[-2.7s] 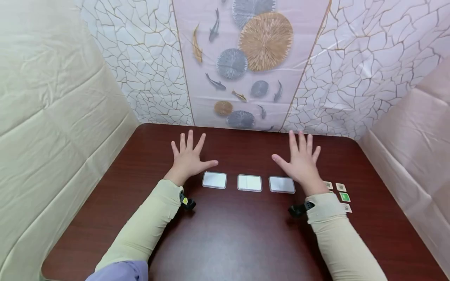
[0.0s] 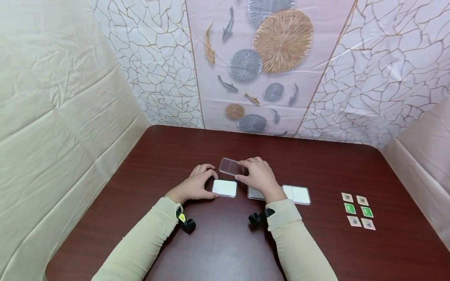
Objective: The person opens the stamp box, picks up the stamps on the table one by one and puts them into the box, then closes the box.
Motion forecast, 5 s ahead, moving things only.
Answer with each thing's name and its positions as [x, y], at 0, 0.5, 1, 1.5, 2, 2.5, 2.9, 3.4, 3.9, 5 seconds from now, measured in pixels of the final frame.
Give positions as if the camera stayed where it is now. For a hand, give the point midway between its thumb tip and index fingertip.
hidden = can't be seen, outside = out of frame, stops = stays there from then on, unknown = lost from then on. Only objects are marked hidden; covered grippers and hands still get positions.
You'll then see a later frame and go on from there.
clear plastic lid: [255, 193] [255, 193] [255, 193] [255, 193] [255, 193] [260, 197] [261, 197] [261, 195] [265, 194] [265, 192]
white stamp box base: [255, 194] [255, 194] [255, 194] [255, 194] [255, 194] [260, 199] [261, 198] [261, 196] [265, 195] [265, 193]
left hand: [222, 186] [222, 187] [222, 187] [222, 186] [239, 184] [257, 187] [257, 192] stops
right hand: [241, 169] [237, 169] [237, 170] [238, 170] [266, 176] [273, 193] stops

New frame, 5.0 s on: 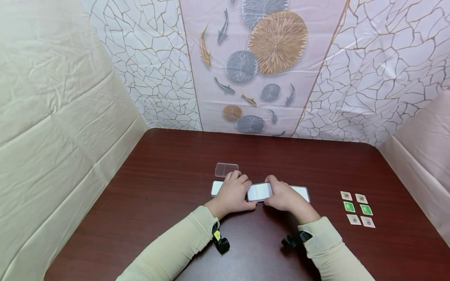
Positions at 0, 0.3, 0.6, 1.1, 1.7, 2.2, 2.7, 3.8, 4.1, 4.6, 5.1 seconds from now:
clear plastic lid: [259, 191] [260, 192] [259, 192] [259, 193] [259, 192] [258, 194] [263, 192] [258, 171] stops
left hand: [256, 193] [256, 193] [256, 194] [256, 194] [256, 195] [256, 195] [254, 195] [254, 193] [255, 193] [256, 190] [280, 195]
right hand: [270, 192] [270, 192] [270, 192] [269, 193] [269, 191] [269, 195] [272, 192] [267, 171] [267, 171] [289, 171] [303, 195]

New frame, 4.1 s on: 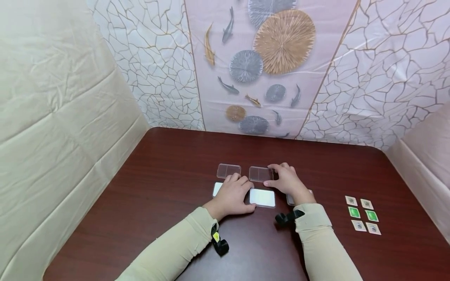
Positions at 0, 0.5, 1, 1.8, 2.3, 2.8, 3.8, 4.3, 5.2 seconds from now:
clear plastic lid: [291, 199] [291, 199] [304, 200] [304, 205] [304, 205] [314, 190] [297, 179] stops
left hand: [257, 196] [259, 193] [283, 198] [294, 205] stops
right hand: [270, 173] [292, 174] [307, 199] [309, 205] [309, 205] [318, 192] [303, 178] [304, 175] [353, 191]

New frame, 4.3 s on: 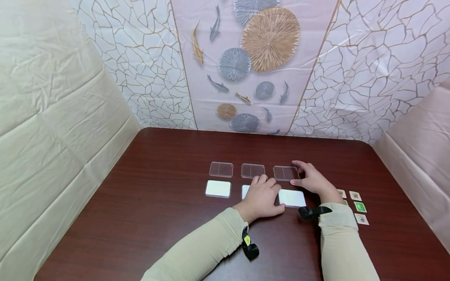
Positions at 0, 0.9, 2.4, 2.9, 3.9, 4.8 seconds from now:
cream stamp with brown picture: [342, 194] [342, 194] [339, 189] [329, 187] [289, 194] [286, 195]
right hand: [295, 171] [341, 184] [343, 188] [332, 183] [292, 191] [287, 193]

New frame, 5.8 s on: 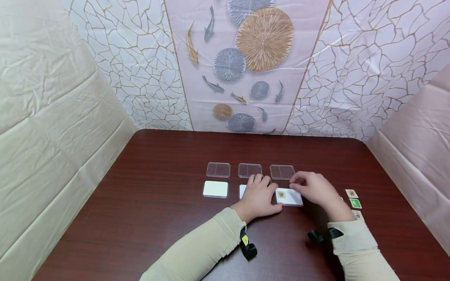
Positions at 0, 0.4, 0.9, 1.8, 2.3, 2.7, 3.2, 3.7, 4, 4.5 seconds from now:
cream stamp with brown picture: [351, 194] [351, 193] [351, 193] [351, 191] [352, 192] [349, 189] [329, 186] [311, 188] [302, 191] [296, 193]
right hand: [295, 184] [340, 181] [355, 189] [354, 191] [358, 188] [356, 187] [333, 184] [316, 186] [307, 188] [300, 190]

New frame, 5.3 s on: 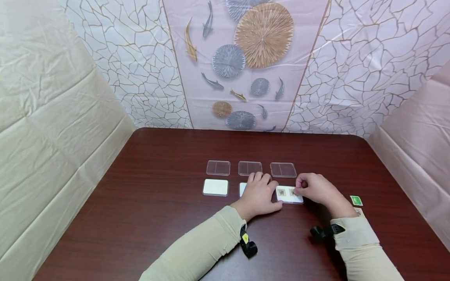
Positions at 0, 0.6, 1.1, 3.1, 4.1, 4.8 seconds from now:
green stamp: [340, 199] [340, 199] [340, 199] [337, 193] [320, 175] [287, 169]
left hand: [282, 193] [281, 191] [266, 189] [250, 188] stops
right hand: [300, 189] [308, 183] [328, 176] [341, 191] [323, 172] [291, 166]

